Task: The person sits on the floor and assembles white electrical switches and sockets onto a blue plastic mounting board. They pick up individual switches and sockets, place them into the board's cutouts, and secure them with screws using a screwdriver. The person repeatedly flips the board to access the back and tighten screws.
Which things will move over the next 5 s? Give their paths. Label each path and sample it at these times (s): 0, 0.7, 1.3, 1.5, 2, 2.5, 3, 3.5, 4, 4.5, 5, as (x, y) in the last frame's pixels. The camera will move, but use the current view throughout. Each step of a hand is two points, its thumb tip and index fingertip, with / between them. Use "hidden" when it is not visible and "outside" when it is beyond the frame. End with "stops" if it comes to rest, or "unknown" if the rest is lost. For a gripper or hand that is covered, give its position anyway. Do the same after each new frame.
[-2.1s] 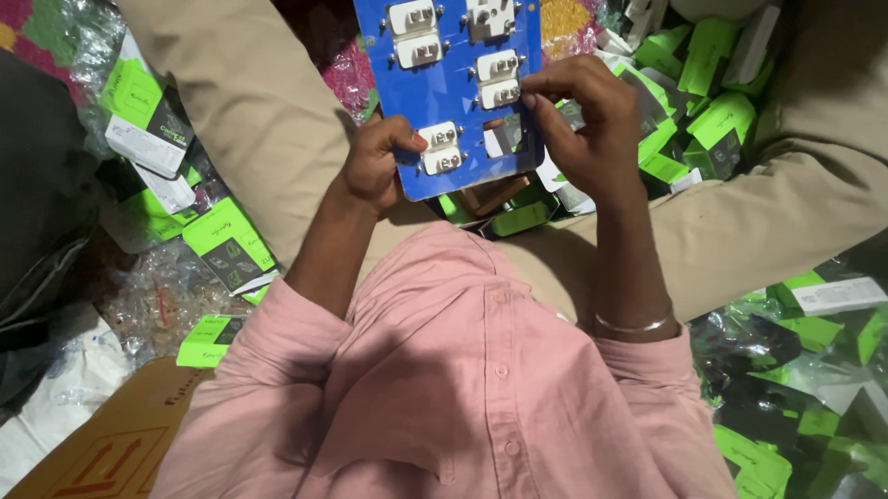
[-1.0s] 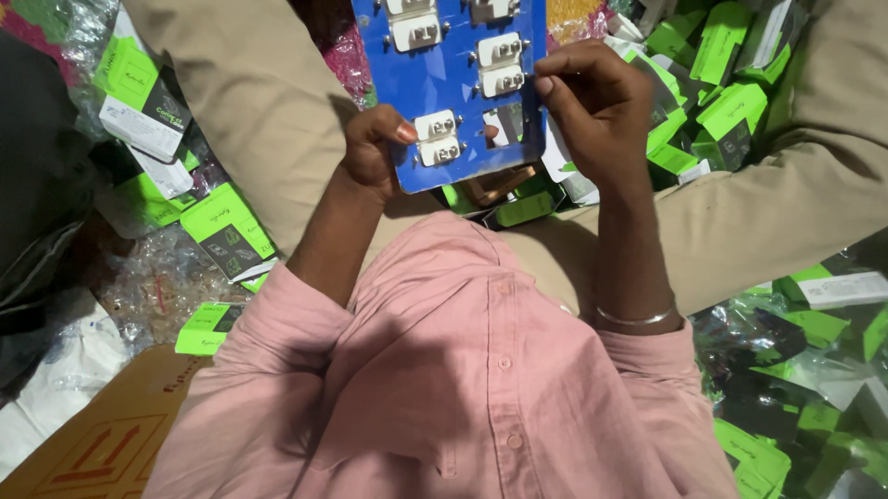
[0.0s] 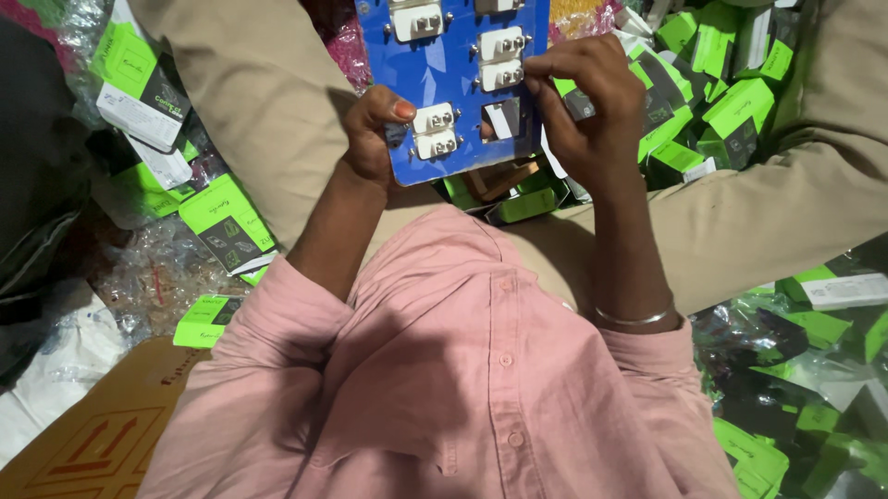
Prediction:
left hand: (401, 104)/(428, 95) (402, 103)/(433, 84) (402, 99)/(437, 78) (402, 99)/(437, 77) (403, 101)/(438, 76) (401, 98)/(429, 80) (399, 99)/(430, 85) (398, 96)/(423, 85) (400, 94)/(425, 85) (394, 100)/(409, 93) (390, 94)/(399, 97)
right hand: (533, 77)/(534, 64) (528, 78)/(531, 65) (536, 84)/(542, 74) (531, 86)/(541, 76) (528, 80)/(532, 62) (526, 81)/(534, 62) (526, 76)/(536, 59) (528, 79)/(535, 61) (526, 76)/(541, 64) (519, 81)/(536, 63) (514, 96)/(526, 59)

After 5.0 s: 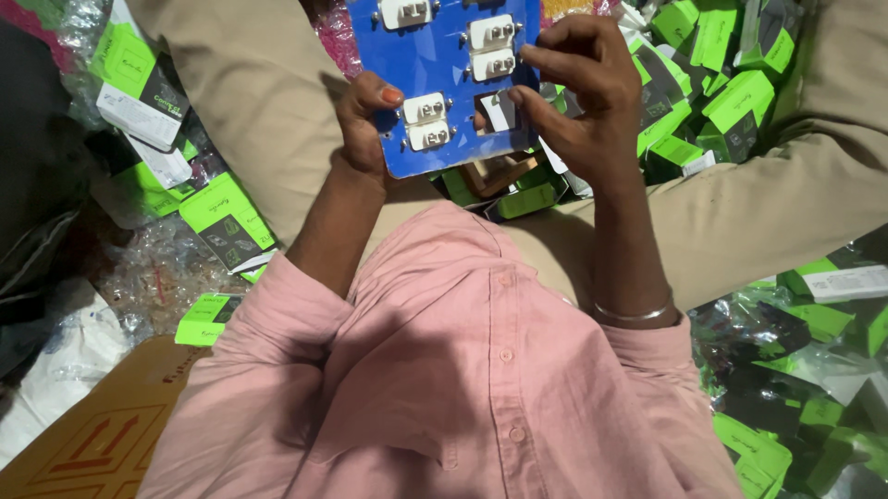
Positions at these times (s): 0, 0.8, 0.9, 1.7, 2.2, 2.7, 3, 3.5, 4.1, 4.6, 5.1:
blue switch board: (447, 64) (444, 62) (445, 62) (443, 65) (440, 64) (439, 61) (438, 60) (517, 79) (508, 68) (510, 69) (484, 37)
left hand: (390, 93)/(399, 97) (388, 98)/(410, 88) (387, 92)/(396, 89) (386, 101)/(405, 95) (385, 101)/(418, 81) (388, 104)/(410, 92) (387, 107)/(404, 103) (477, 172)/(523, 89) (405, 70)/(435, 26) (464, 99)/(461, 42) (345, 30)/(407, 4)
right hand: (513, 94)/(525, 56) (511, 91)/(528, 61) (511, 93)/(532, 48) (508, 91)/(530, 59) (502, 90)/(522, 60) (502, 89)/(529, 57) (495, 88)/(518, 58) (621, 95)/(585, 67) (603, 91)/(586, 64) (580, 32)/(589, 31) (604, 44)/(591, 58)

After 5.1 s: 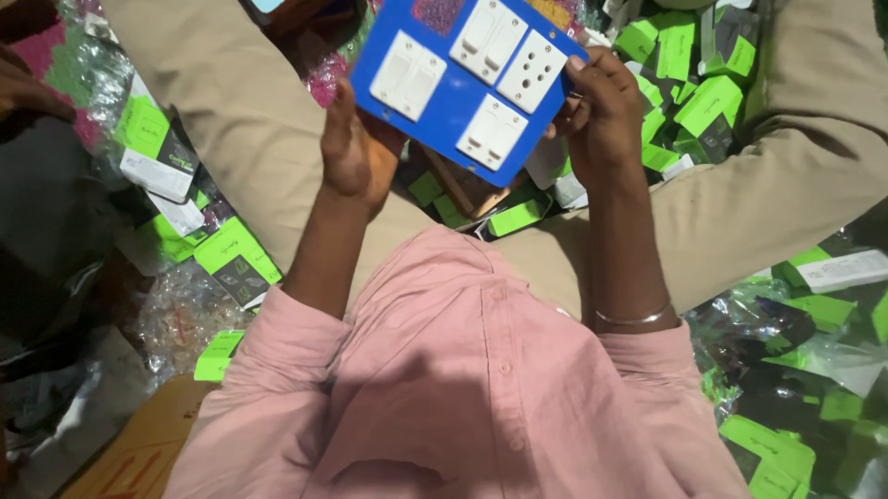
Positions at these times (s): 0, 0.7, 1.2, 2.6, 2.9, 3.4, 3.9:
blue switch board: (465, 72) (472, 113) (475, 146) (454, 95) (443, 98) (315, 60) (342, 69)
left hand: (336, 80)/(392, 51) (427, 115)/(416, 36) (439, 136)/(441, 116) (338, 98)/(406, 72) (360, 113)/(387, 64) (262, 112)/(257, 63) (267, 112)/(286, 61)
right hand: (579, 66)/(569, 79) (549, 95)/(541, 83) (540, 112)/(531, 119) (543, 143)/(532, 120) (544, 136)/(532, 122) (511, 126)/(516, 116) (536, 64)/(540, 53)

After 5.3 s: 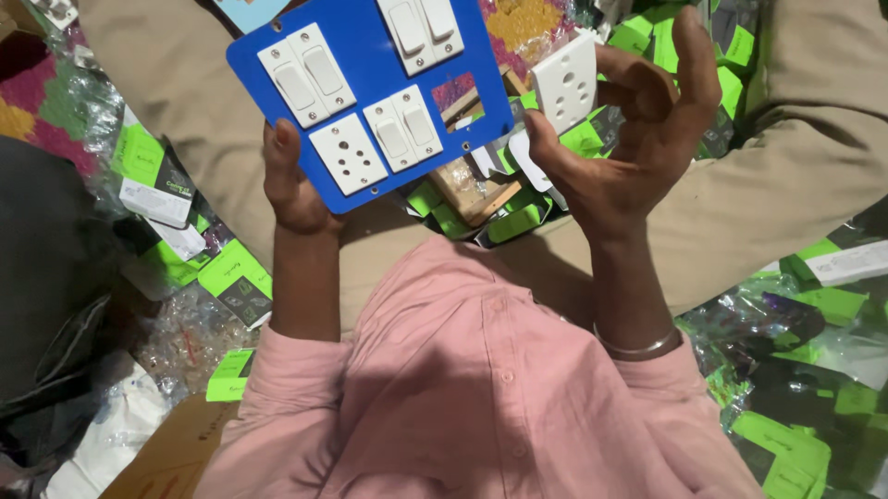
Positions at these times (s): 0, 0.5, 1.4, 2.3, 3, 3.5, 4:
blue switch board: (369, 86) (411, 95) (453, 102) (416, 96) (413, 86) (399, 76) (245, 62)
white five-pin socket: (566, 83) (497, 101) (521, 129) (489, 146) (483, 143) (460, 126) (340, 87)
left hand: (279, 129)/(310, 80) (372, 137)/(361, 84) (356, 143)/(392, 87) (478, 168)/(479, 145) (469, 179)/(477, 151) (450, 152)/(451, 131) (342, 119)/(325, 93)
right hand: (530, 120)/(685, 39) (478, 122)/(514, 106) (525, 110)/(521, 94) (509, 139)/(502, 111) (503, 138)/(497, 110) (478, 120)/(470, 113) outside

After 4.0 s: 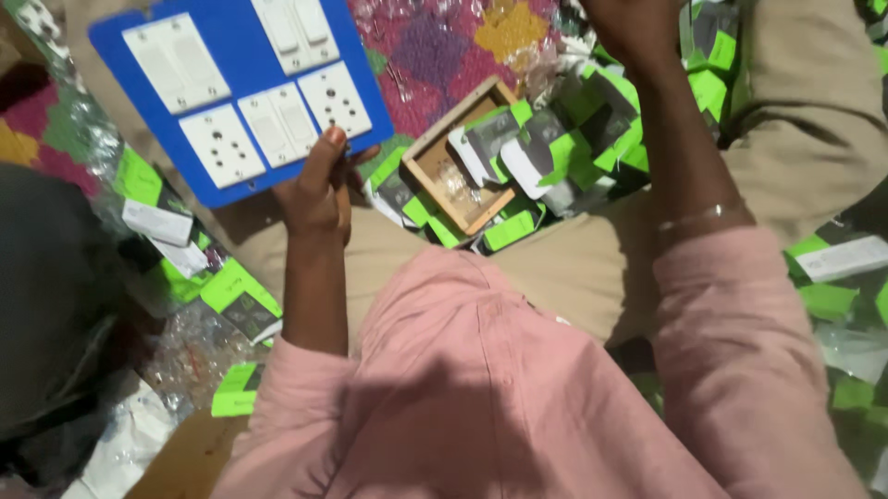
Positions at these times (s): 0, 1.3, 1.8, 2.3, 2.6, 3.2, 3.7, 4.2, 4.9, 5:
blue switch board: (243, 80) (289, 168) (326, 125) (369, 95) (377, 102) (406, 117) (406, 105) (416, 112) (345, 128) (339, 142)
white five-pin socket: (336, 101) (360, 173) (401, 140) (442, 129) (445, 132) (462, 147) (463, 134) (474, 142) (419, 153) (414, 165)
small metal screw: hidden hidden hidden (477, 113) (462, 119) (454, 127) (459, 115) (470, 121) hidden hidden
left hand: (339, 133)/(321, 108) (359, 198)/(332, 164) (399, 175)/(391, 156) (436, 161)/(435, 145) (437, 166)/(437, 144) (456, 175)/(454, 150) (457, 168)/(455, 139) (463, 175)/(464, 148) (414, 188)/(405, 164) (409, 199)/(399, 175)
right hand: outside/(592, 6) outside (503, 62)/(504, 52) (489, 120)/(484, 102) (468, 122)/(471, 102) (467, 132)/(465, 111) (475, 126)/(477, 91) (473, 131)/(490, 97) outside outside

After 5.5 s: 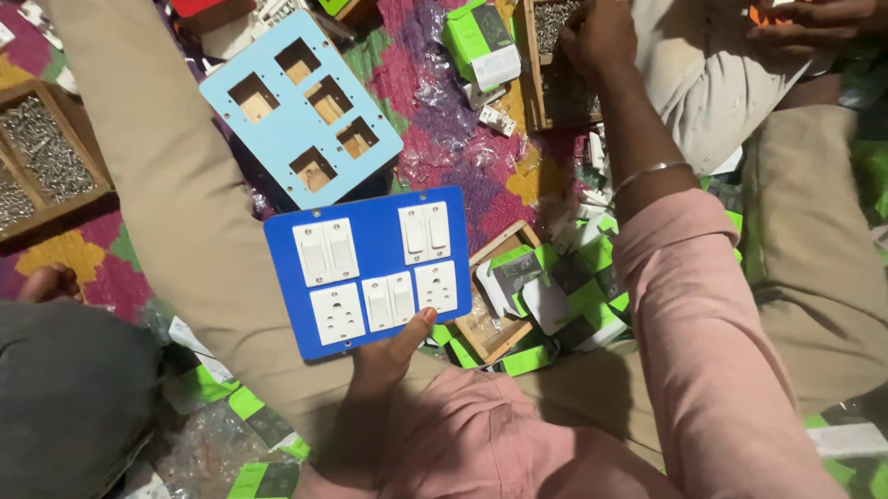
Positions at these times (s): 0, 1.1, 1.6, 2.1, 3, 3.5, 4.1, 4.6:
blue switch board: (370, 272) (392, 191) (398, 191) (411, 192) (452, 165) (462, 170) (419, 187) (419, 229)
white five-pin socket: (436, 287) (455, 224) (463, 219) (471, 219) (498, 194) (503, 200) (482, 222) (491, 265)
left hand: (428, 314)/(423, 291) (445, 252)/(445, 233) (449, 252)/(456, 234) (457, 252)/(461, 236) (484, 225)/(484, 209) (491, 226)/(496, 202) (467, 272)/(471, 253) (447, 317)/(495, 302)
right hand: (559, 30)/(568, 20) (481, 266)/(477, 254) (470, 267)/(468, 253) (478, 263)/(476, 256) (498, 245)/(496, 235) (506, 231)/(524, 199) (521, 246)/(510, 212) (530, 261)/(514, 233)

